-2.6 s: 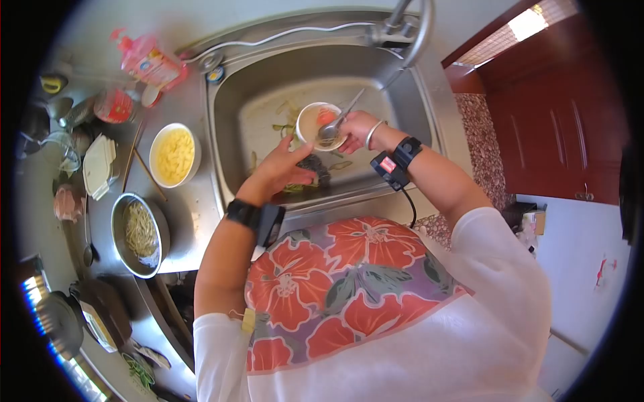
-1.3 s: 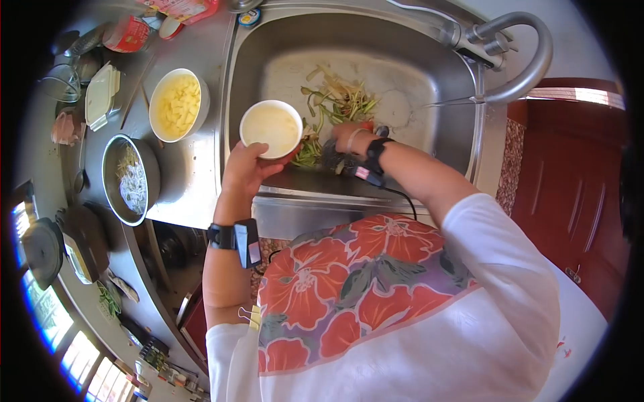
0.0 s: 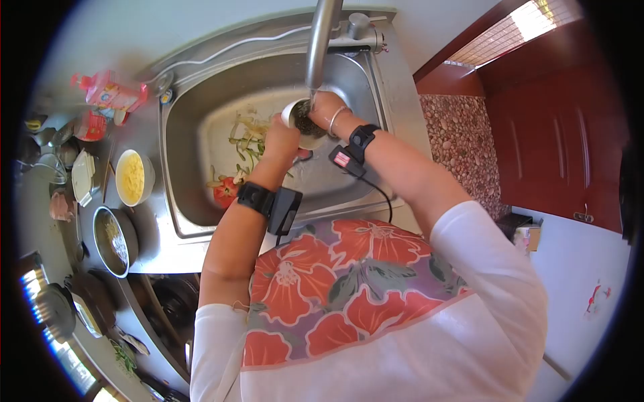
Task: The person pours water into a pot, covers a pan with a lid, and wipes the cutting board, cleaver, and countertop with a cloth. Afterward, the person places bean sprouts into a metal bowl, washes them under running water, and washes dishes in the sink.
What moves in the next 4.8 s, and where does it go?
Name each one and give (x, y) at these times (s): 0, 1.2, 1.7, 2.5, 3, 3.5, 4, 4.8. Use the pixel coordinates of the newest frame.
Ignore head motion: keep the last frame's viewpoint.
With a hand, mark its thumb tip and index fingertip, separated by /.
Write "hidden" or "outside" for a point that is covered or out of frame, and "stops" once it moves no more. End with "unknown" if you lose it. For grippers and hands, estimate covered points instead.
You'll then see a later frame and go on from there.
small white bowl: (298, 118) (311, 138) (313, 142) (294, 137) (290, 137) (289, 132) (312, 126) (276, 115)
steel wool scrubber: (307, 119) (305, 126) (305, 135) (290, 134) (293, 146) (332, 155) stops
left hand: (295, 134)/(295, 115) (300, 142)/(300, 123) (307, 148)/(303, 131) (299, 152)/(296, 133) (290, 153)/(293, 137) (277, 145)/(271, 124) (302, 137)/(302, 138) (260, 134)/(255, 104)
right hand: (306, 110)/(309, 107) (309, 122)/(307, 118) (297, 126)/(304, 121) (294, 141)/(294, 128) (284, 145)/(281, 143) (337, 156)/(325, 143) (330, 128)/(324, 114) (313, 134)/(311, 125)

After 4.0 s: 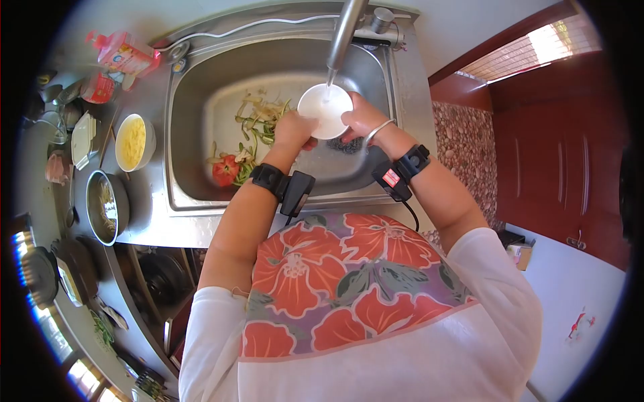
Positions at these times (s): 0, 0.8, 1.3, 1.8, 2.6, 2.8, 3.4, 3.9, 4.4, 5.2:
small white bowl: (325, 111) (290, 94) (278, 128) (311, 129) (320, 131) (318, 121) (308, 105) (308, 96) (307, 95) (308, 116)
steel wool scrubber: (345, 144) (345, 144) (334, 120) (311, 142) (305, 122) (316, 114) (311, 109) (326, 104) hidden hidden
left hand: (313, 120)/(313, 122) (272, 111)/(271, 80) (271, 141)/(269, 124) (303, 143)/(308, 119) (307, 144)/(315, 123) (309, 134)/(312, 113) (310, 116)/(297, 100) (302, 116)/(298, 107) (302, 110)/(295, 99) (318, 133)/(313, 111)
right hand: (343, 115)/(338, 101) (323, 120)/(322, 112) (335, 110)/(334, 98) (306, 139)/(299, 140) (313, 116)/(306, 107) (321, 110)/(322, 101) (309, 94)/(300, 81) (327, 97)/(330, 84) (313, 113)/(313, 115) (313, 138)/(303, 133)

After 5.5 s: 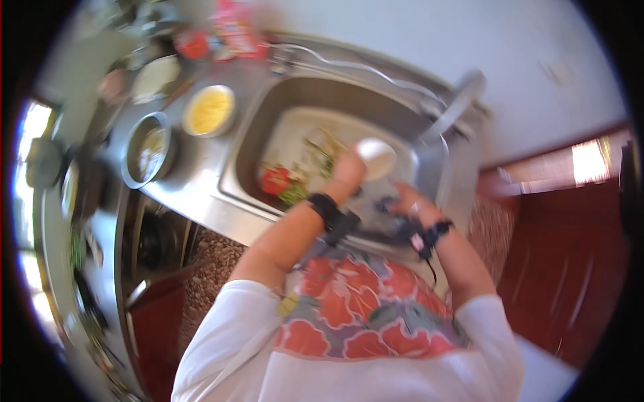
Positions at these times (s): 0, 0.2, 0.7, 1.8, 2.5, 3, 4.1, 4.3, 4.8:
small white bowl: (373, 160) (389, 172) (386, 168) (296, 88) (244, 77) stops
metal spoon: hidden hidden hidden (334, 187) (330, 185) (376, 170) (391, 177) (394, 178) (397, 160)
steel wool scrubber: (387, 206) (392, 196) (392, 196) (392, 196) (392, 196) (392, 196) (392, 170) (399, 165) (382, 162)
left hand: (361, 164)/(362, 149) (379, 183)/(381, 177) (375, 175)/(375, 169) (291, 100)/(295, 97) (288, 124)/(291, 123) (366, 184)/(363, 180) (380, 182)/(380, 185) (384, 186)/(382, 189) (379, 173)/(381, 177)
right hand: (389, 206)/(390, 180) (398, 181)/(399, 169) (392, 181)/(388, 169) (366, 187)/(372, 168) (345, 188)/(345, 188) (387, 169)/(382, 167) (389, 165)/(387, 162) (398, 156)/(398, 157) (381, 158)/(380, 160)

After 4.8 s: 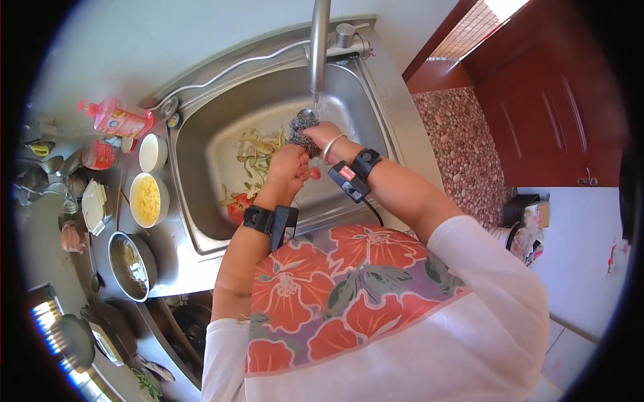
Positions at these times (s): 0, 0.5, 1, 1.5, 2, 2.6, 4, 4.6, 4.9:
metal spoon: (306, 126) (318, 139) (303, 125) (306, 144) (310, 136) (290, 138) (128, 167) stops
steel wool scrubber: (305, 133) (321, 137) (345, 169) stops
left hand: (303, 146)/(307, 148) (306, 112)/(307, 115) (302, 114)/(301, 107) (317, 135)/(316, 139) (313, 143)/(319, 143) (291, 150)/(291, 150) (173, 161)/(168, 162) (224, 150)/(219, 149) (227, 169)/(226, 169)
right hand: (299, 131)/(302, 133) (313, 136)/(311, 129) (338, 157)/(336, 143) (314, 120)/(311, 123) (316, 106)/(313, 106) (315, 137)/(307, 124) (315, 173)/(314, 172) (316, 165)/(316, 166) (330, 124)/(330, 125)

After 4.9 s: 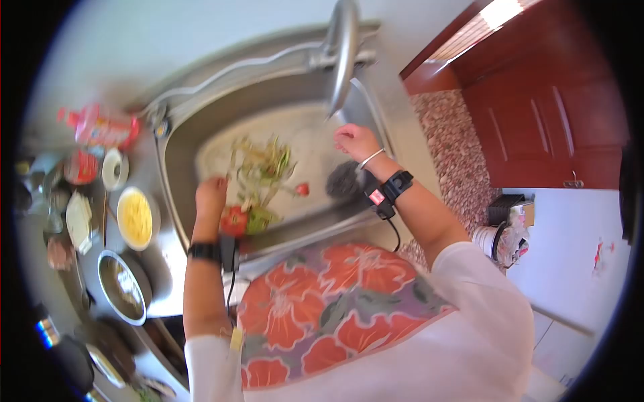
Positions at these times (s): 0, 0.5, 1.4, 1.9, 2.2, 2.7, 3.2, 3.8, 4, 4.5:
bunch of tomato and green vegetable scraps: (243, 220) (243, 220) (243, 220) (233, 231) (257, 233) (280, 185) (402, 126) (420, 60) (383, 90) hidden
pile of green vegetable peelings: (264, 166) (264, 166) (261, 162) (279, 202) stops
left hand: (224, 181)/(222, 182) (209, 245)/(206, 237) (191, 246)/(176, 233) unknown
right hand: (338, 136)/(336, 136) (375, 47)/(372, 37) (257, 143)/(271, 133) (228, 242)/(227, 228) (255, 238)/(247, 236) (279, 193)/(267, 186) (413, 126)/(400, 116) (418, 60)/(418, 52) (392, 81)/(394, 76) (405, 69)/(400, 65)

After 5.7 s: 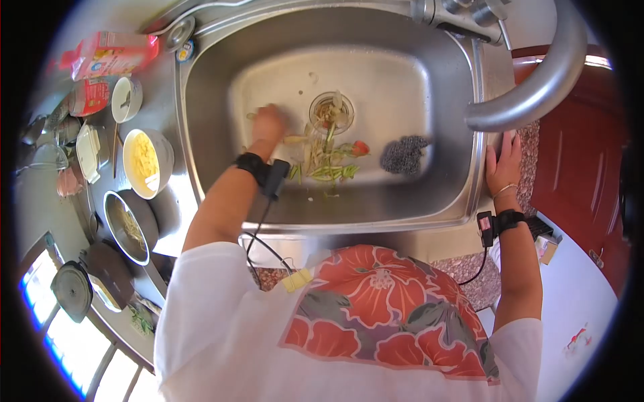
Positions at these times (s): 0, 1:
pile of green vegetable peelings: (325, 158) (346, 146)
left hand: (285, 118)/(278, 114) (332, 145)/(328, 144)

